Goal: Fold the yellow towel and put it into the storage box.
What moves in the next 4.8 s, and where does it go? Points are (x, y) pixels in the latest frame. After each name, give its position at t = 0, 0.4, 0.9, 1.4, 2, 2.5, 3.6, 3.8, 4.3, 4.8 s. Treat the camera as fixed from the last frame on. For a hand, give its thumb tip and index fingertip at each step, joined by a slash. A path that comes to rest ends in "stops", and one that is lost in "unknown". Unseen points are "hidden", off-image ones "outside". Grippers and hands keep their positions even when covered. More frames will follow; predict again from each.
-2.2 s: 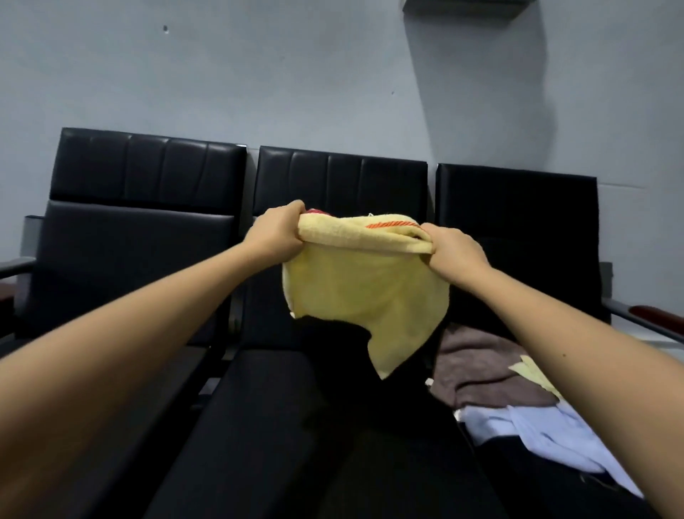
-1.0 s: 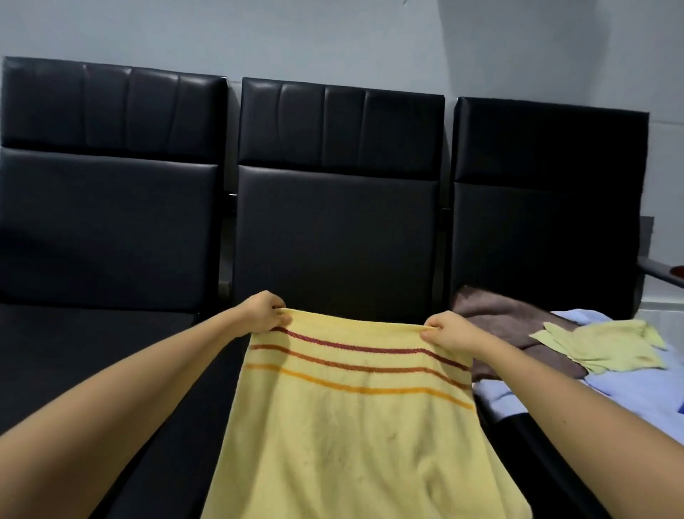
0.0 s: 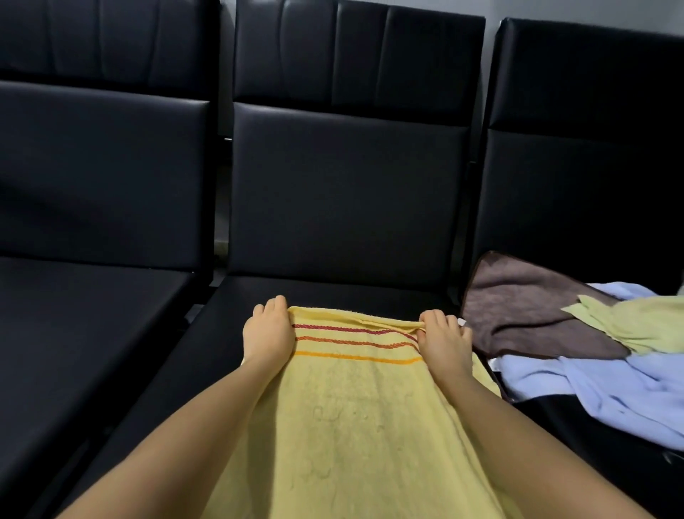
yellow striped towel: (358, 417) (362, 484) (369, 470) (360, 447) (357, 449) (359, 444) (343, 404) (348, 377) (358, 361) (344, 420)
left hand: (284, 312)/(287, 308) (279, 352)/(280, 352) (264, 312)/(262, 301) (244, 293)/(245, 289) (243, 296)/(238, 304) (240, 302)/(242, 304) (201, 337)/(204, 341) (235, 292)/(240, 289) (361, 376)/(360, 341) (360, 378)/(329, 377)
right hand: (423, 337)/(423, 330) (426, 396)/(419, 370) (469, 316)/(478, 325) (483, 341)/(470, 329) (469, 309)/(471, 329) (463, 305)/(463, 314) (486, 355)/(476, 354) (463, 313)/(460, 312) (410, 340)/(402, 322) (398, 375)/(392, 353)

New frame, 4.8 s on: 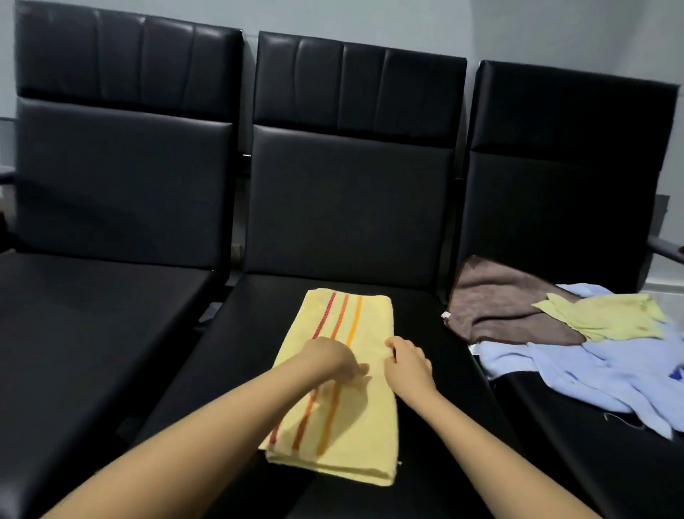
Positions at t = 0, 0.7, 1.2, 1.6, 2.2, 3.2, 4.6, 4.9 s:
yellow striped towel: (347, 387) (334, 386) (334, 385) (335, 369) (336, 331) (332, 353) (326, 367) (335, 367)
left hand: (361, 351)/(335, 354) (315, 343)/(303, 346) (311, 340)/(301, 339) (305, 310)/(298, 314) (292, 329)/(298, 324) (302, 350)/(296, 344) (298, 334)/(297, 331) (309, 329)/(302, 322)
right hand: (391, 352)/(387, 336) (376, 352)/(392, 353) (380, 358)/(391, 361) (389, 308)/(392, 311) (386, 349)/(387, 354) (369, 327)/(378, 347) (361, 343)/(363, 334) (376, 343)/(374, 332)

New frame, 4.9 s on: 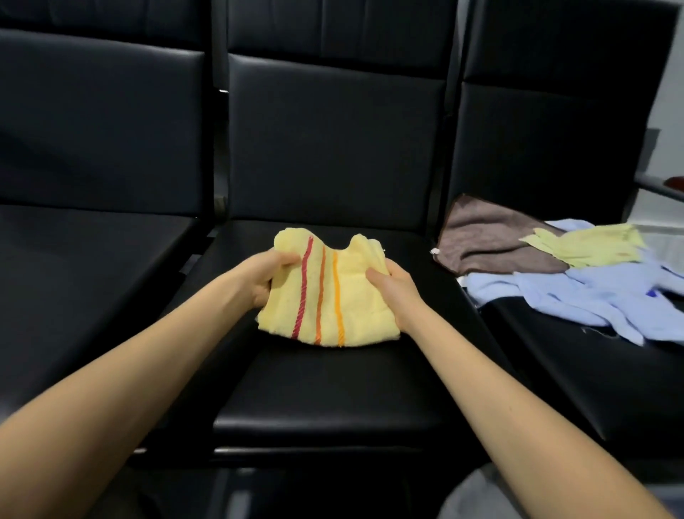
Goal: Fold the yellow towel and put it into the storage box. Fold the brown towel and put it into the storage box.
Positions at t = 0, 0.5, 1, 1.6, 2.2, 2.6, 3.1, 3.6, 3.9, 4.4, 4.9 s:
yellow striped towel: (328, 292) (519, 320) outside outside outside outside hidden hidden hidden hidden hidden
brown towel: (489, 240) (489, 240) (489, 240) (489, 240) (489, 240) (489, 240) (489, 240) (510, 239) (518, 224) (449, 246) (321, 275)
left hand: (301, 261)/(293, 259) (483, 272)/(483, 262) outside outside outside outside (523, 266)/(519, 257) (510, 218)/(505, 223) (544, 184)/(556, 177) (442, 218)/(445, 191) (303, 222)/(313, 223)
right hand: (369, 274)/(367, 263) (532, 294)/(525, 281) outside outside outside outside (565, 269)/(552, 267) (504, 267)/(529, 223) (540, 223)/(545, 178) (471, 192)/(460, 199) (378, 207)/(367, 199)

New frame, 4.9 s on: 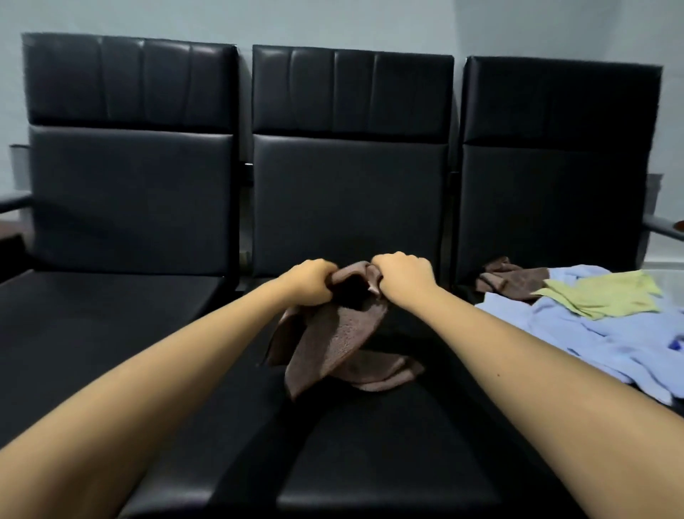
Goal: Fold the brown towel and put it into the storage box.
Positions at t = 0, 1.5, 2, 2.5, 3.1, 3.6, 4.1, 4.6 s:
brown towel: (340, 332) (342, 230) (349, 355) (351, 346) (353, 387) (350, 388) (358, 280) (361, 342)
left hand: (322, 287)/(331, 285) (267, 149)/(270, 147) (275, 345)/(278, 345) (325, 309)/(327, 283) (336, 345)/(324, 349) (323, 364)/(306, 360) (325, 280)/(321, 271) (326, 338)/(317, 350)
right hand: (390, 271)/(379, 262) (419, 175)/(421, 175) (438, 354)/(435, 356) (404, 319)/(424, 306) (385, 355)/(395, 359) (389, 367)/(398, 371) (398, 290)/(399, 284) (395, 341)/(406, 360)

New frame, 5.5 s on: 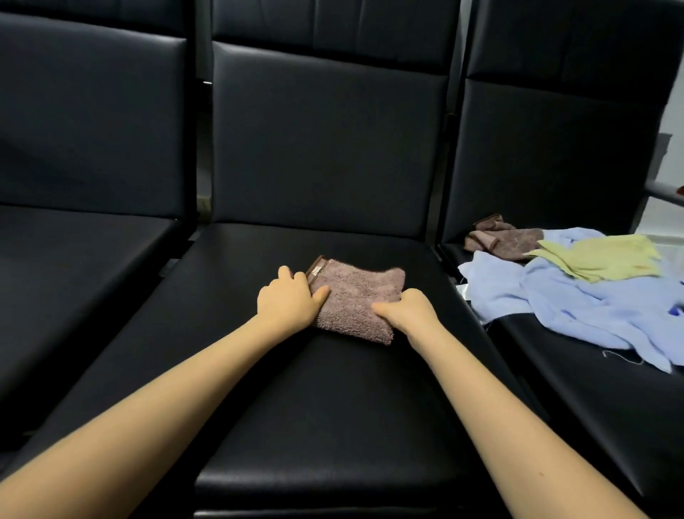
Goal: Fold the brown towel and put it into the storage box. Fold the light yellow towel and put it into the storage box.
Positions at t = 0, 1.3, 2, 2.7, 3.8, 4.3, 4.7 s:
brown towel: (356, 302) outside outside outside hidden hidden hidden
light yellow towel: (598, 258) (598, 258) (598, 258) (598, 258) (601, 255) (606, 244) (450, 239)
left hand: (324, 284)/(297, 281) outside outside outside (563, 282)/(566, 281) (575, 206)/(582, 206) (454, 158)/(453, 163)
right hand: (367, 301)/(385, 303) outside outside outside (572, 271)/(582, 268) (615, 193)/(617, 208) (500, 222)/(491, 225)

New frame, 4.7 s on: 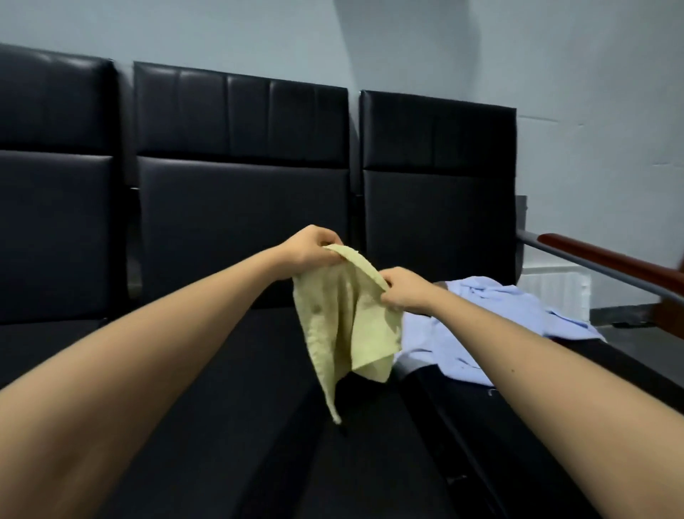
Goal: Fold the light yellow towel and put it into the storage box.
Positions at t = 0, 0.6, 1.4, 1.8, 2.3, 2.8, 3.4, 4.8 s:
light yellow towel: (347, 319) (236, 326) (234, 394) (240, 393) (231, 379) (245, 420) (227, 420) (247, 403)
left hand: (338, 256)/(340, 259) (164, 261)/(167, 271) (154, 374)/(153, 377) (174, 356)/(174, 339) (243, 374)/(233, 357) (218, 400)/(201, 413) (214, 387)/(201, 382) (223, 401)/(207, 400)
right hand: (385, 299)/(378, 303) (318, 259)/(306, 263) (333, 368)/(327, 363) (311, 341)/(313, 330) (287, 365)/(274, 360) (294, 402)/(296, 406) (283, 376)/(280, 379) (276, 388)/(282, 395)

